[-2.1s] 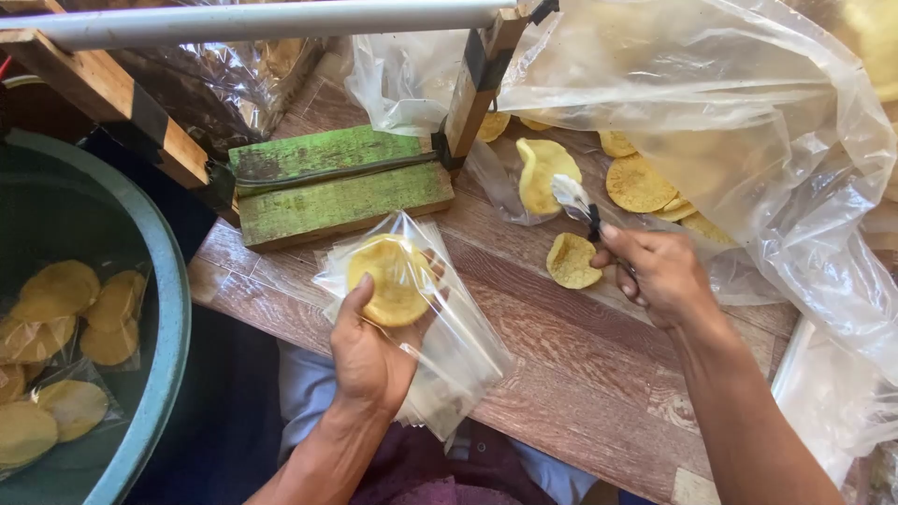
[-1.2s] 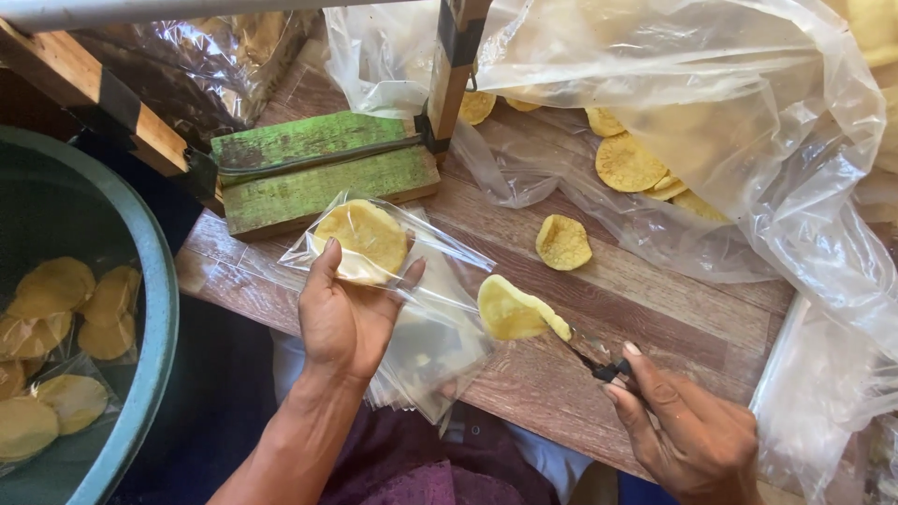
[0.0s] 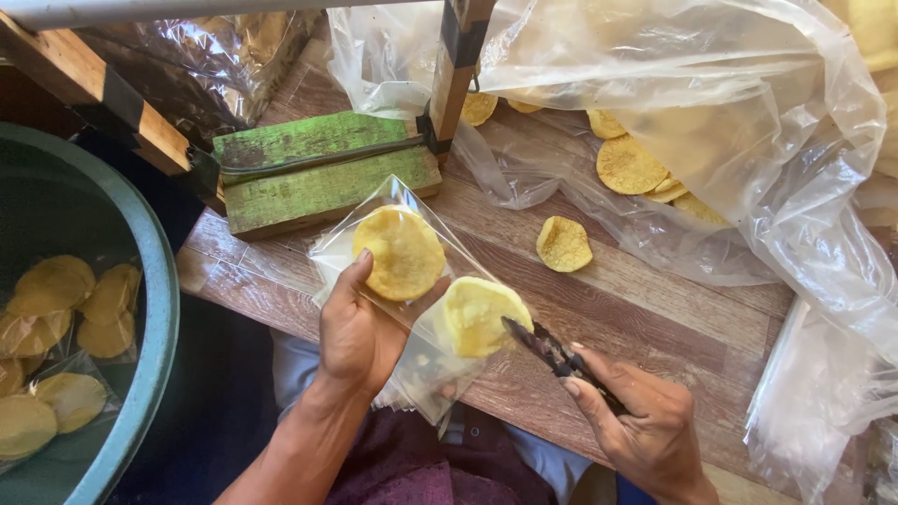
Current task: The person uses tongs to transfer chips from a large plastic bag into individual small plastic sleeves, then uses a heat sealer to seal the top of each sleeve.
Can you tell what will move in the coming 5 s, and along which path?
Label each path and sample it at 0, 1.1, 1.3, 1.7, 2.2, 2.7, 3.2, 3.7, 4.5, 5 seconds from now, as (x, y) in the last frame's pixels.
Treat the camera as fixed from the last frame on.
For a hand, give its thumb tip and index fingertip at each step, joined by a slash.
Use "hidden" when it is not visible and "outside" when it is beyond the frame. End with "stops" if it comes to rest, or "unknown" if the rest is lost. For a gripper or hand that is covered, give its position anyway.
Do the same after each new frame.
metal tongs with black band: (568, 365) (483, 414) (468, 414) (465, 415) (453, 405) (496, 394) (489, 387) (481, 385) (474, 379) (479, 372)
clear plastic sleeve with chips: (414, 274) (445, 291) (435, 290) (436, 295) (423, 292) (399, 268) (411, 274) stops
large pale yellow chip: (484, 316) (462, 325) (451, 328) (452, 326) (437, 322) (416, 296) (426, 309) (433, 298) (426, 296) (431, 290)
left hand: (364, 253)/(397, 228) (390, 267)/(428, 244) (370, 244)/(417, 201) (391, 252)/(401, 205) (413, 288)/(422, 234) (400, 256)/(374, 212) (363, 265)/(363, 206) (371, 239)/(352, 174) (365, 242)/(366, 208) (429, 285)/(360, 197)
right hand: (569, 386)/(579, 350) (503, 407)/(468, 428) (491, 408)/(453, 428) (483, 405)/(447, 426) (476, 393)/(428, 422) (514, 409)/(490, 384) (505, 395)/(475, 386) (496, 395)/(476, 422) (489, 392)/(465, 377) (493, 382)/(478, 418)

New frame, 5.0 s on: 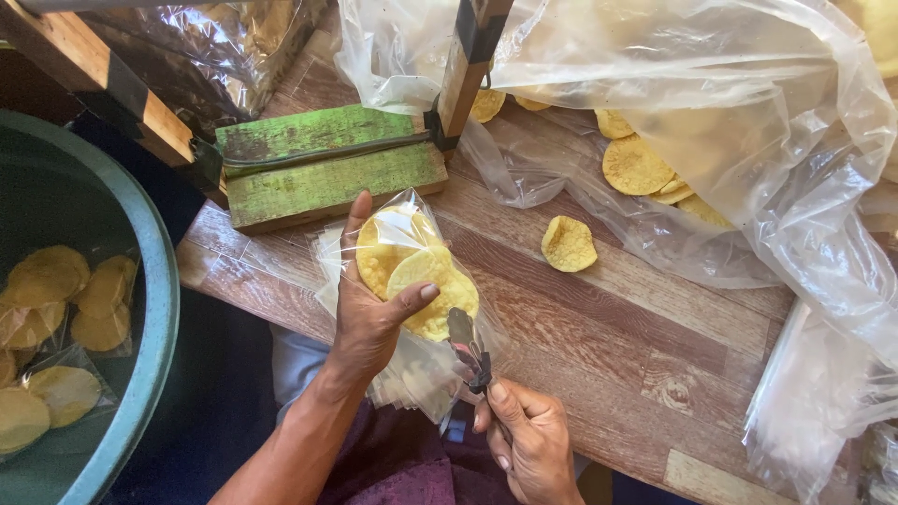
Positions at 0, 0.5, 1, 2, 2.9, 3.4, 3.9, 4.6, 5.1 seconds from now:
metal tongs with black band: (481, 376) (574, 366) (638, 321) (601, 354) (558, 385) (515, 391) (513, 368) (513, 361) (586, 374)
clear plastic sleeve with chips: (417, 278) (385, 266) (398, 267) (401, 262) (409, 268) (424, 283) (426, 277) (443, 285) (422, 281)
large pale yellow chip: (435, 293) (395, 266) (403, 262) (394, 252) (411, 264) (430, 291) (435, 283) (448, 285) (424, 271)
small curled yellow chip: (568, 244) (568, 244) (568, 244) (547, 283) (487, 325) (462, 336) (472, 309) (486, 320) (469, 302)
left hand: (435, 289)/(365, 198) (380, 250)/(367, 209) (371, 240)/(378, 210) (357, 238)/(383, 210) (376, 258)/(381, 220) (397, 274)/(408, 230) (413, 285)/(409, 240) (421, 285)/(427, 245) (392, 268)/(410, 243)
right hand: (496, 386)/(480, 423) (592, 385)/(562, 407) (626, 345)/(655, 309) (610, 385)/(606, 340) (564, 410)/(574, 365) (533, 406)/(510, 388) (526, 387)/(510, 366) (527, 376)/(510, 363) (601, 415)/(594, 354)

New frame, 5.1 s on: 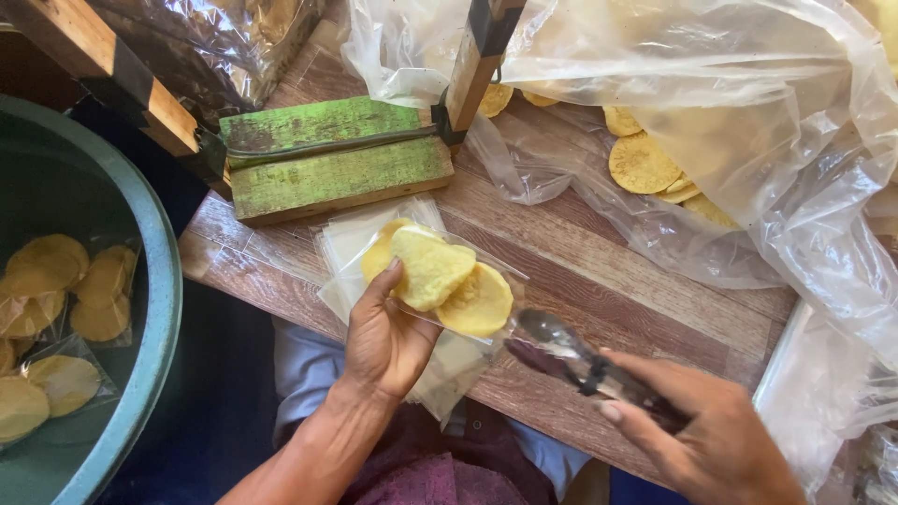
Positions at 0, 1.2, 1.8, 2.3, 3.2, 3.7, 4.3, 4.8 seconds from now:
metal tongs with black band: (593, 375) (615, 335) stops
clear plastic sleeve with chips: (428, 278) (470, 297) (479, 283) (482, 280) (466, 293) (470, 281) stops
large pale yellow chip: (431, 268) (467, 298) (479, 286) (484, 282) (466, 289) (473, 281) (471, 276) (475, 281)
left hand: (399, 264)/(416, 239) (410, 282)/(507, 304) (462, 311)/(448, 271) (445, 290)/(444, 284) (427, 279)/(429, 279) (402, 260)/(405, 261) (392, 255)/(395, 255) (438, 276)/(426, 237)
right hand: (608, 417)/(602, 355) (540, 289)/(532, 287) (545, 258)/(546, 252) (548, 253)/(546, 249) (488, 266)/(493, 255) (550, 260)/(548, 253) (553, 239)/(537, 238) (553, 239)/(542, 240)

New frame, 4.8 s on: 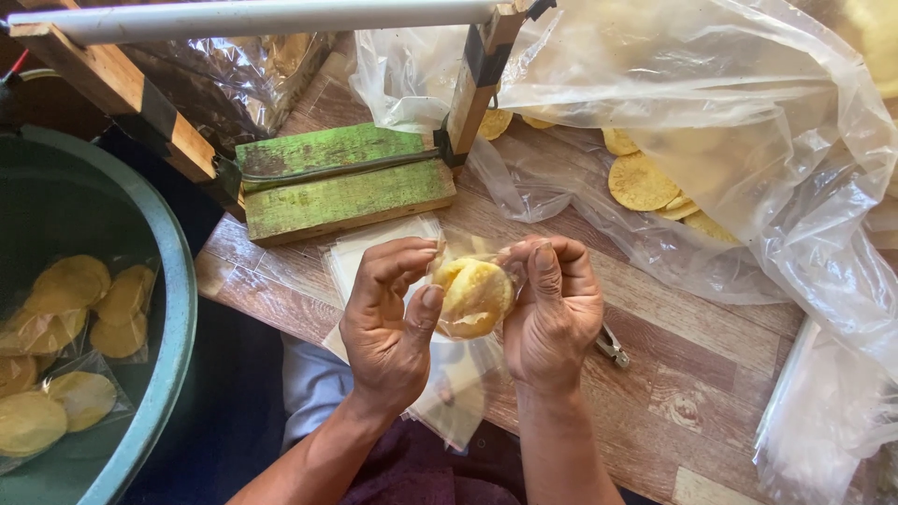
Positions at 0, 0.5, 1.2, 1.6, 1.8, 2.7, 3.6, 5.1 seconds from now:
clear plastic sleeve with chips: (470, 290) (458, 286) (444, 271) (431, 249) (427, 250) (378, 220) (345, 152) (338, 122)
large pale yellow chip: (473, 292) (460, 283) (447, 267) (433, 247) (429, 250) (378, 215) (346, 144) (335, 108)
left hand: (436, 287)/(426, 250) (401, 264)/(401, 264) (393, 224)/(389, 222) (387, 220)/(394, 198) (393, 228)/(382, 190) (326, 187)/(313, 186) (259, 92)/(263, 108) (230, 59)/(245, 67)
right hand: (547, 251)/(538, 252) (550, 253)/(539, 253) (535, 226)/(553, 214) (509, 227)/(499, 208) (480, 239)/(491, 196) (433, 185)/(428, 168) (422, 97)/(413, 97) (411, 52)/(415, 56)

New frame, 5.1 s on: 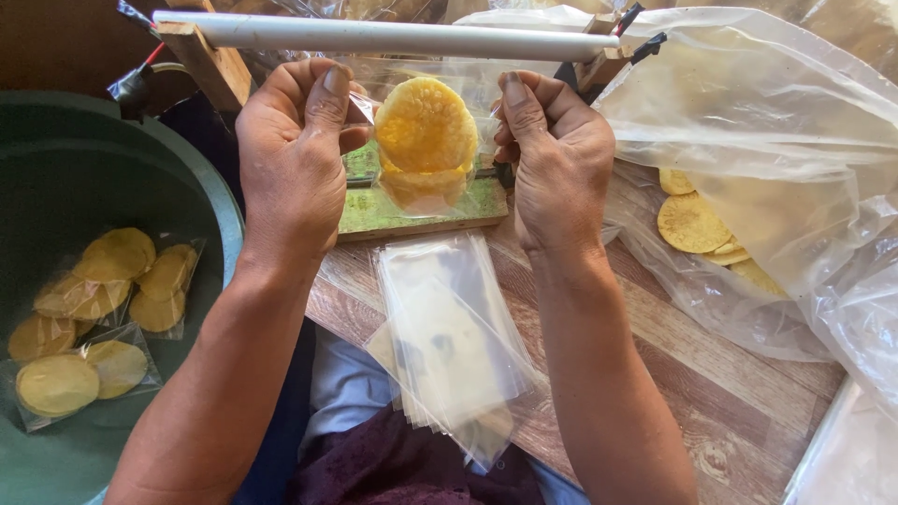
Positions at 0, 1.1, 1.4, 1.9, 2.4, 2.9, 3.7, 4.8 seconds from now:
clear plastic sleeve with chips: (425, 140) (424, 140) (422, 143) (422, 142) (416, 154) (455, 249) (478, 389) (404, 315)
large pale yellow chip: (425, 126) (423, 125) (421, 129) (422, 127) (413, 141) (450, 247) (491, 387) (396, 329)
left hand: (339, 72)/(349, 80) (337, 68)/(348, 79) (338, 67)/(349, 78) (333, 69)/(344, 78) (321, 94)/(326, 102) (408, 214)/(404, 179) (493, 367)/(480, 364) (478, 379)/(473, 331)
right hand: (507, 82)/(506, 85) (509, 81)/(508, 83) (508, 89)/(506, 92) (505, 79)/(503, 82) (492, 87)/(490, 83) (523, 213)/(514, 207) (547, 370)/(547, 364) (466, 319)/(424, 286)

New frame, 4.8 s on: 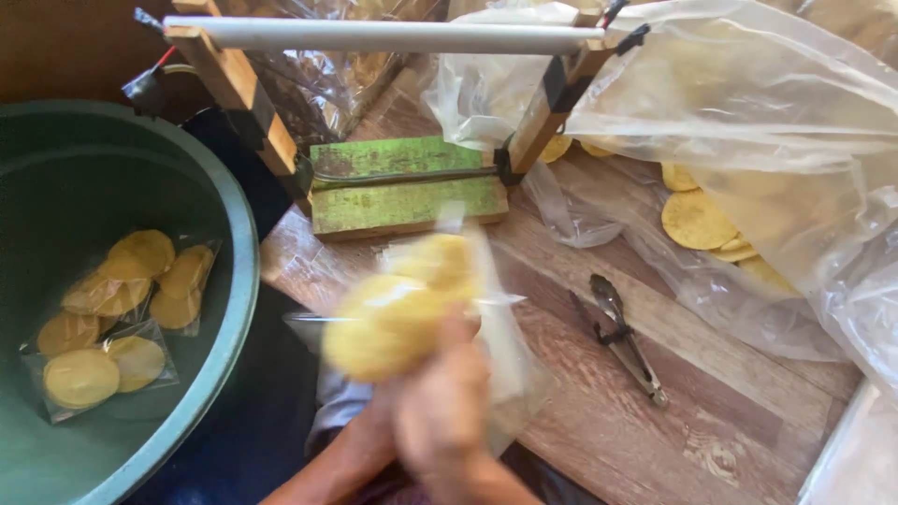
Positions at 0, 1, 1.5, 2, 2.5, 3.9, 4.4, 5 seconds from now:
clear plastic sleeve with chips: (401, 309) (79, 347) stops
empty clear plastic sleeve: hidden (452, 323) (460, 326) (472, 310) (494, 309) (499, 305) stops
left hand: (475, 373)/(470, 325) (468, 337)/(471, 299) (454, 315)/(459, 291) (430, 323)/(435, 283) (433, 327)/(438, 292) (448, 340)/(450, 342) (442, 362)/(444, 363) (455, 371)/(458, 377)
right hand: (458, 309)/(419, 279) (490, 418)/(483, 396) (476, 419)/(480, 411) (488, 388)/(504, 362) (488, 381)/(500, 382) (480, 368)/(487, 367) (497, 369)/(498, 357) (514, 384)/(502, 362)

